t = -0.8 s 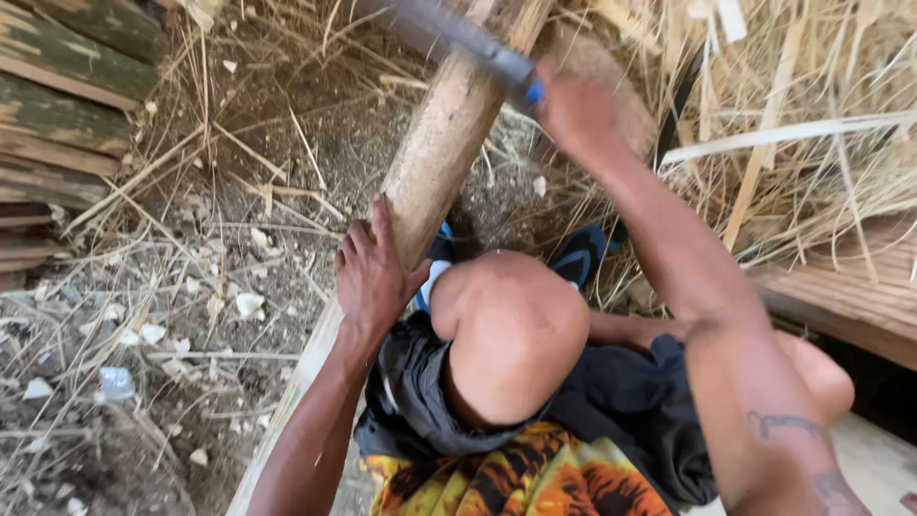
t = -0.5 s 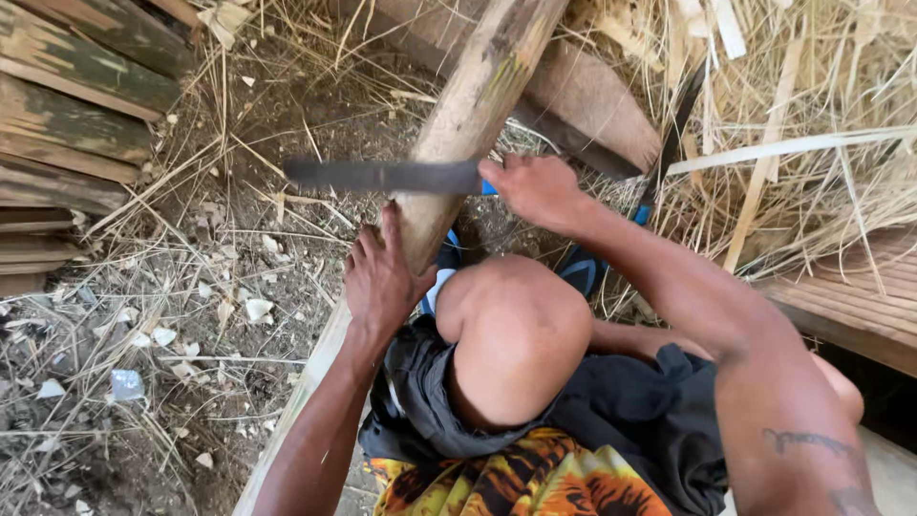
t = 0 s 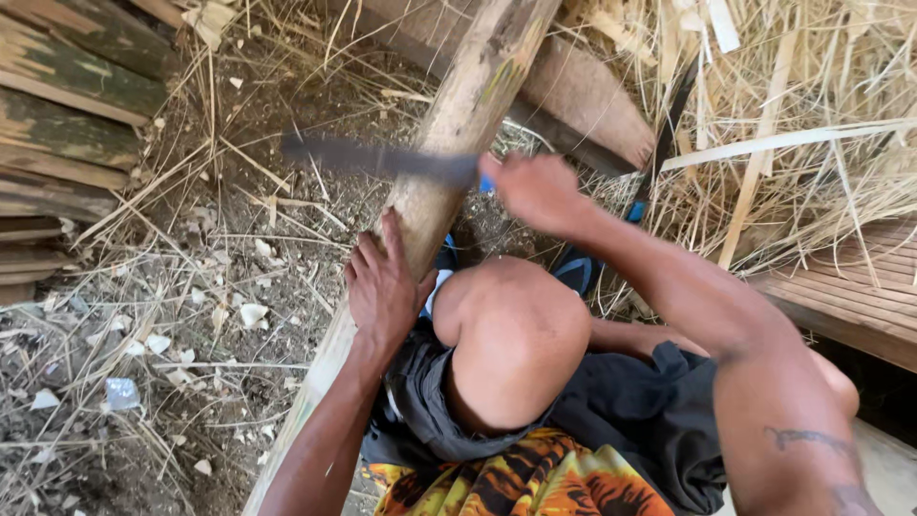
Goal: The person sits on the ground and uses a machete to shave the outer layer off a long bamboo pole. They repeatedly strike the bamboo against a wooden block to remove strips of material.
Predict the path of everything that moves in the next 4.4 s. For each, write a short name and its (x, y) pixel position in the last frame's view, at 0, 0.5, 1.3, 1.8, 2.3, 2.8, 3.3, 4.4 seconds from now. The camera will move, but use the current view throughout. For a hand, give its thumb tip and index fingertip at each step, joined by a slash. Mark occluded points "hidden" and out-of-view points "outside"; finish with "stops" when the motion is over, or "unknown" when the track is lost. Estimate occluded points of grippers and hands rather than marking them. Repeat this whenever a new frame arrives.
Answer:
machete with blue handle: (408, 163) (441, 124) (442, 118) (548, 26) (546, 39) (433, 103) (555, 40) (481, 61)
long bamboo pole: (401, 247) (406, 251) (407, 247) (409, 251) (398, 240) (393, 237) (369, 274) (336, 276)
left hand: (437, 274)/(382, 209) (442, 274)/(390, 209) (446, 273)/(394, 210) (445, 276)/(393, 213) (462, 223)/(401, 153) (453, 209)/(396, 141) (415, 261)/(363, 200) (377, 299)/(325, 256)
right hand: (521, 163)/(519, 157) (533, 130)/(527, 118) (543, 129)/(538, 131) (573, 62)/(568, 58) (566, 92)/(570, 85) (534, 108)/(530, 103) (584, 94)/(585, 76) (512, 132)/(537, 106)

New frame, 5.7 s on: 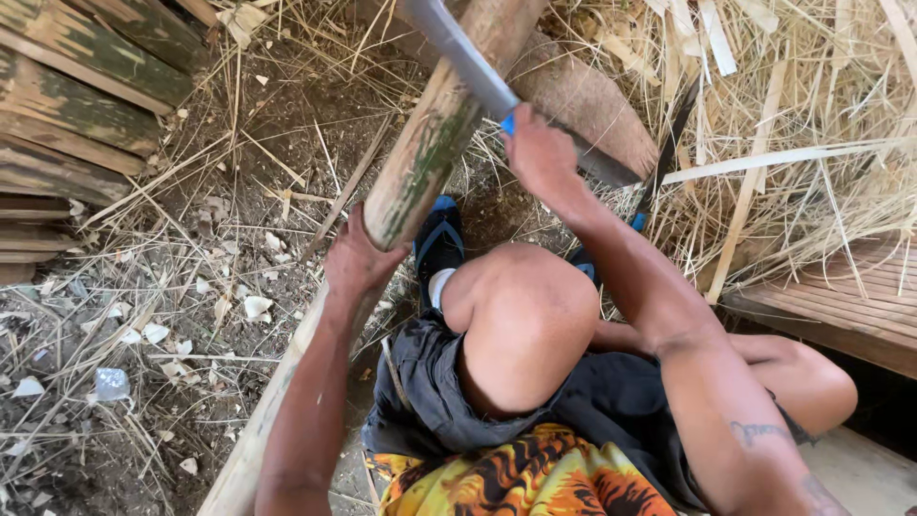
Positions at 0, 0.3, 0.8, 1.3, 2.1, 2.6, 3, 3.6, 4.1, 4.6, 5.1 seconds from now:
machete with blue handle: (470, 64) (415, 120) (452, 52) (442, 66) (419, 145) (488, 36) (470, 64) (454, 62) (542, 15) (478, 61) (521, 29)
long bamboo pole: (365, 258) (361, 257) (355, 257) (352, 262) (364, 258) (360, 262) (369, 266) (372, 264) (380, 258) stops
left hand: (409, 249)/(355, 200) (401, 240)/(351, 196) (402, 242)/(349, 198) (399, 240)/(349, 197) (411, 245)/(351, 198) (413, 247)/(353, 204) (412, 247)/(359, 196) (415, 247)/(365, 201) (424, 249)/(367, 201) stops
right hand: (511, 138)/(526, 121) (487, 131)/(491, 118) (504, 119)/(509, 104) (511, 122)/(513, 108) (497, 139)/(503, 134) (536, 86)/(542, 82) (518, 116)/(532, 99) (522, 121)/(527, 102) (577, 69)/(580, 42) (532, 110)/(532, 99) (561, 81)/(561, 62)

